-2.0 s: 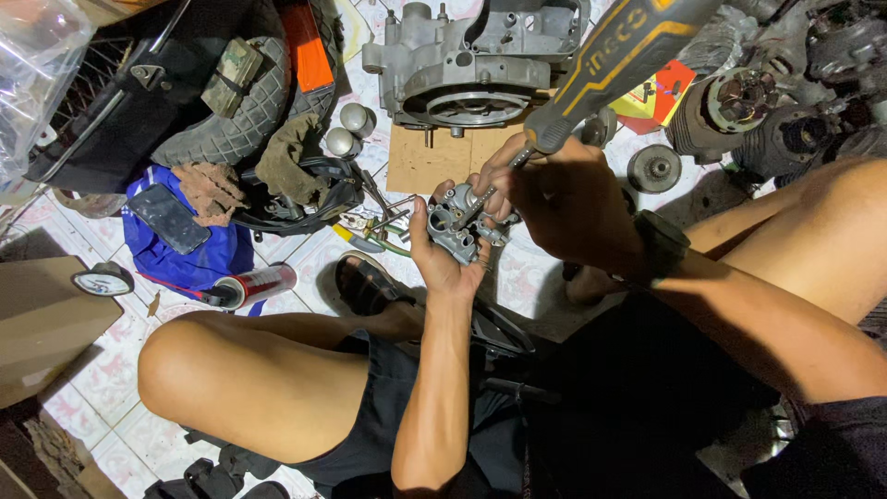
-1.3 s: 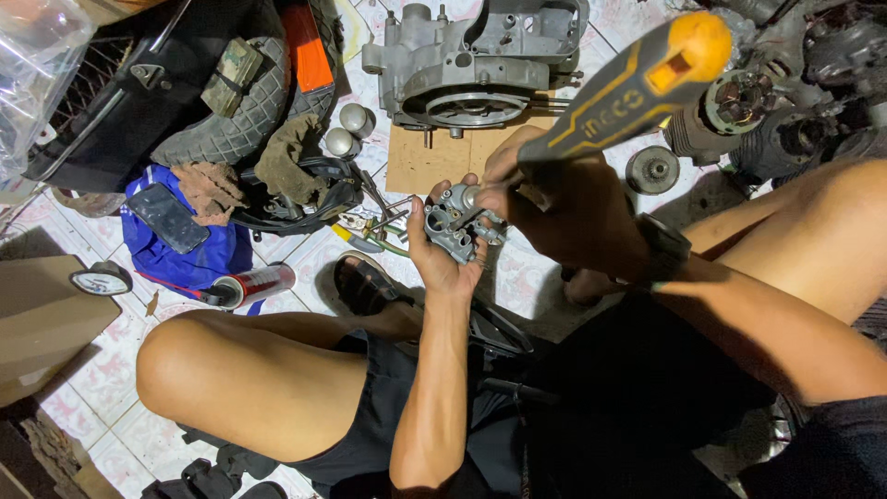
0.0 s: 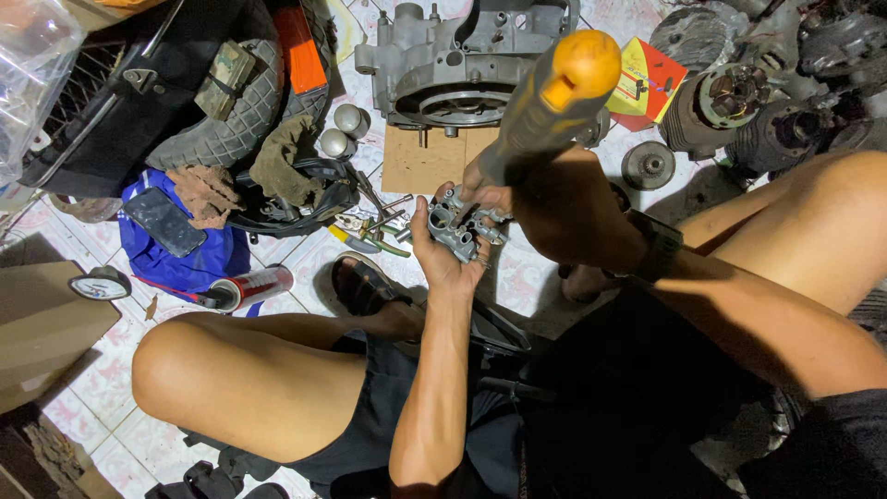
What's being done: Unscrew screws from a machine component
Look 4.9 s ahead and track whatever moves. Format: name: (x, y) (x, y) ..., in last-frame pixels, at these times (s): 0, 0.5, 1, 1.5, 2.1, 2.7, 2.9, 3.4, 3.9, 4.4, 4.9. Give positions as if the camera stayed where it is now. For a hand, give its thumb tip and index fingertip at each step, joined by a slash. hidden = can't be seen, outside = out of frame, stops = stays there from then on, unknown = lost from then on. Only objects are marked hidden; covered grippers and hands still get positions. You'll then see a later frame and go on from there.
grey and yellow screwdriver: (529, 128) (531, 121) (523, 132) (534, 122) (538, 143) (542, 171) (529, 174) (546, 158) (552, 149) (540, 137) (528, 168)
right hand: (461, 195)/(516, 206) (462, 183)/(495, 187) (461, 187)/(495, 201) (473, 184)/(540, 207) (478, 192)/(524, 203) (479, 210)/(507, 205) (486, 215)/(510, 212) (460, 212)/(478, 213) (471, 211)/(477, 195) (461, 200)/(497, 211) (460, 222)/(486, 216)

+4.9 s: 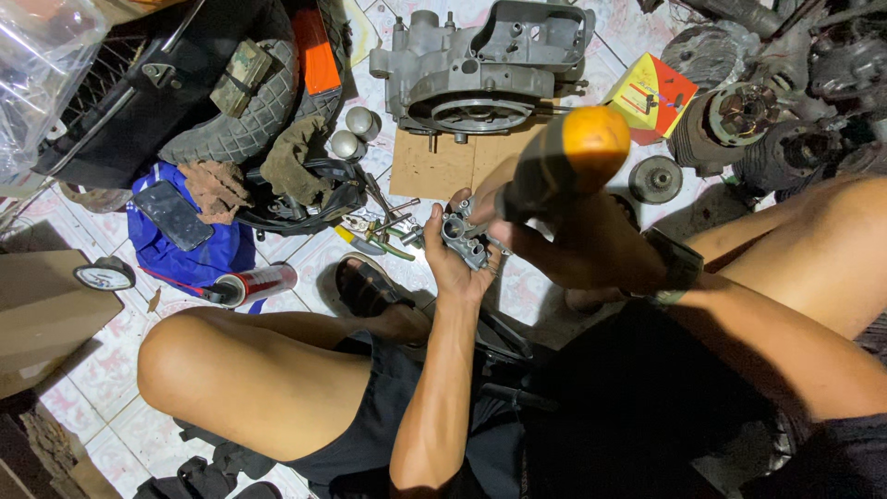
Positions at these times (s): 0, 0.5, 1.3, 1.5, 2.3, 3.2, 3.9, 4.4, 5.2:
grey and yellow screwdriver: (543, 177) (583, 224) (553, 149) (557, 149) (552, 125) (566, 119) (564, 121) (484, 138) (446, 205)
right hand: (473, 228)/(500, 223) (477, 247)/(490, 244) (474, 200)/(501, 215) (494, 199)/(516, 207) (487, 190)/(488, 218) (499, 186)/(481, 171) (503, 186)/(481, 197) (491, 192)/(488, 194) (477, 224)/(493, 220)

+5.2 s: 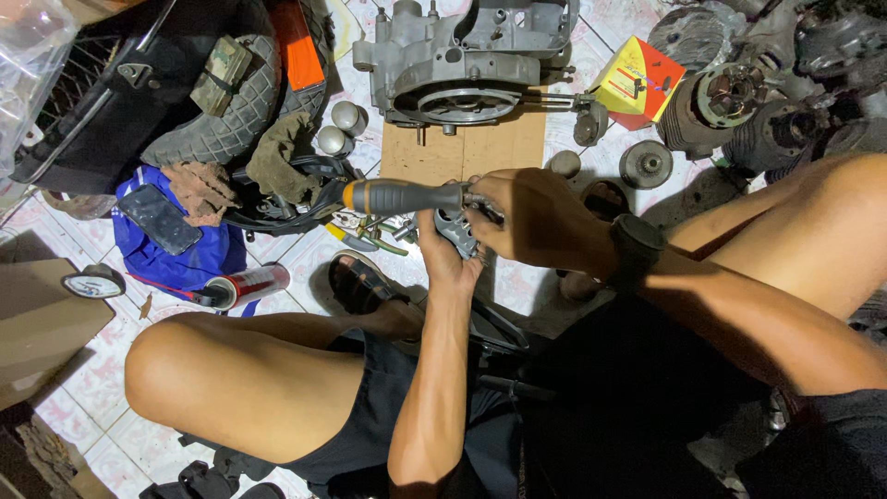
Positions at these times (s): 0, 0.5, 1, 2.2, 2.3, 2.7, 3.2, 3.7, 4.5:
grey metal carburetor body: (456, 230) (456, 230) (456, 229) (455, 213) (442, 210) (395, 215) (405, 211) (407, 214) (441, 218)
grey and yellow screwdriver: (432, 197) (435, 193) (437, 192) (449, 148) (462, 118) (493, 150) (485, 160) (482, 145) (494, 113)
left hand: (434, 196)/(450, 190) (433, 193)/(452, 189) (433, 193)/(447, 189) (413, 189)/(440, 183) (398, 192)/(425, 184) (352, 205)/(378, 197) (363, 195)/(389, 185) (361, 198)/(389, 187) (393, 198)/(428, 184)
right hand: (465, 216)/(481, 210) (465, 218)/(488, 206) (464, 218)/(483, 202) (476, 194)/(487, 178) (480, 190)/(492, 173) (508, 166)/(515, 163) (504, 165)/(503, 167) (500, 154)/(501, 151) (514, 178)/(506, 136)

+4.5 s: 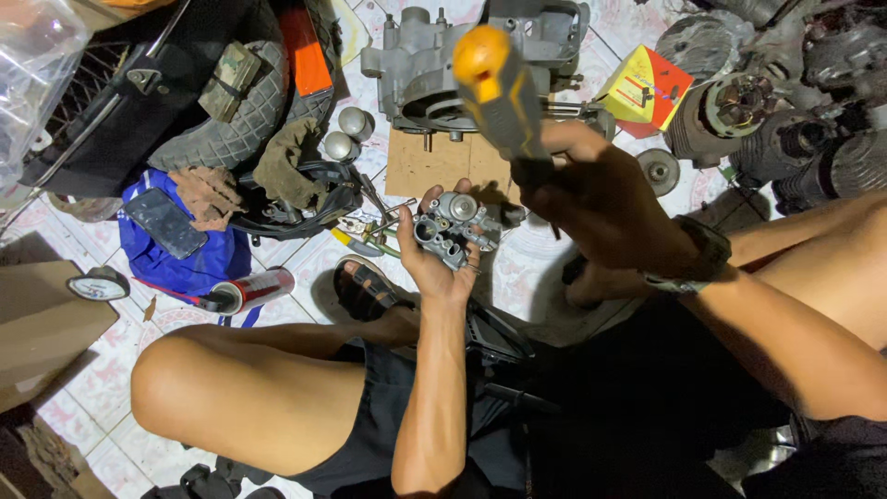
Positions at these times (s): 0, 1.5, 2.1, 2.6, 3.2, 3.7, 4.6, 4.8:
grey and yellow screwdriver: (513, 128) (565, 174) (568, 176) (570, 167) (576, 178) (583, 172) (575, 180) (587, 160)
left hand: (404, 208)/(439, 194) (425, 205)/(460, 190) (422, 205)/(457, 190) stops
right hand: (533, 195)/(525, 151) (501, 207)/(526, 240) (488, 197)/(529, 235) (504, 206)/(527, 236) (497, 209)/(506, 223) (514, 189)/(522, 228) (514, 191)/(520, 216) (513, 180)/(519, 211)

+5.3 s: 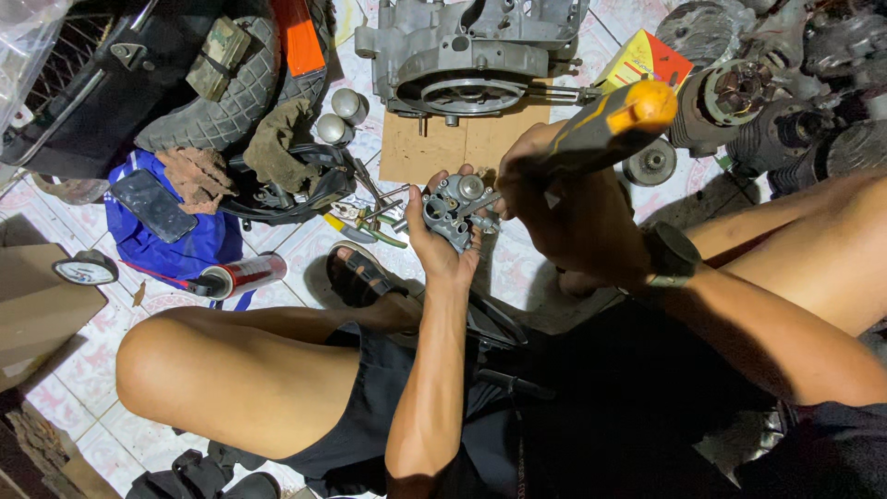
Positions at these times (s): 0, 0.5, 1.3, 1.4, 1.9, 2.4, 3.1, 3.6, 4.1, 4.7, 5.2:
grey and yellow screwdriver: (577, 147) (588, 146) (569, 170) (569, 175) (579, 146) (584, 164) (590, 138) (604, 160) (597, 161) (554, 159) (548, 161)
left hand: (414, 193)/(444, 179) (417, 191)/(449, 179) (419, 195)/(450, 186) (423, 193)/(452, 185) (418, 189)/(450, 181) (420, 192)/(453, 181) (428, 198)/(452, 183) (433, 206)/(454, 189) (436, 193)/(464, 179) (430, 194)/(460, 183) (432, 195)/(459, 186)
right hand: (502, 162)/(512, 196) (503, 176)/(518, 200) (491, 184)/(498, 202) (492, 186)/(498, 200) (510, 183)/(515, 168) (502, 194)/(518, 213) (512, 175)/(503, 166) (511, 152)/(529, 216) (500, 164)/(524, 221) (490, 204)/(518, 168) (508, 206)/(493, 159)

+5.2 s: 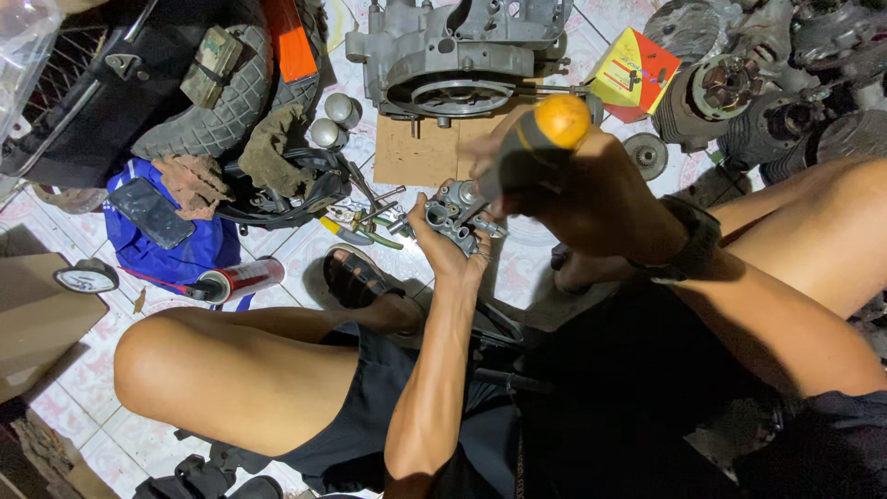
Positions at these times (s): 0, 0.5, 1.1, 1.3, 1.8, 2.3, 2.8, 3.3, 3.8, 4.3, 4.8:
grey and yellow screwdriver: (527, 158) (526, 155) (524, 159) (509, 137) (521, 143) (509, 151) (515, 143) (515, 161) (523, 155) (529, 161) (550, 99)
right hand: (490, 202)/(473, 157) (497, 190)/(492, 188) (463, 203)/(488, 181) (484, 196)/(467, 194) (466, 197)/(474, 188) (452, 200)/(501, 207) (459, 199)/(495, 209) (462, 198)/(500, 206) (447, 202)/(484, 207) (454, 203)/(489, 205) (468, 173)/(478, 204)

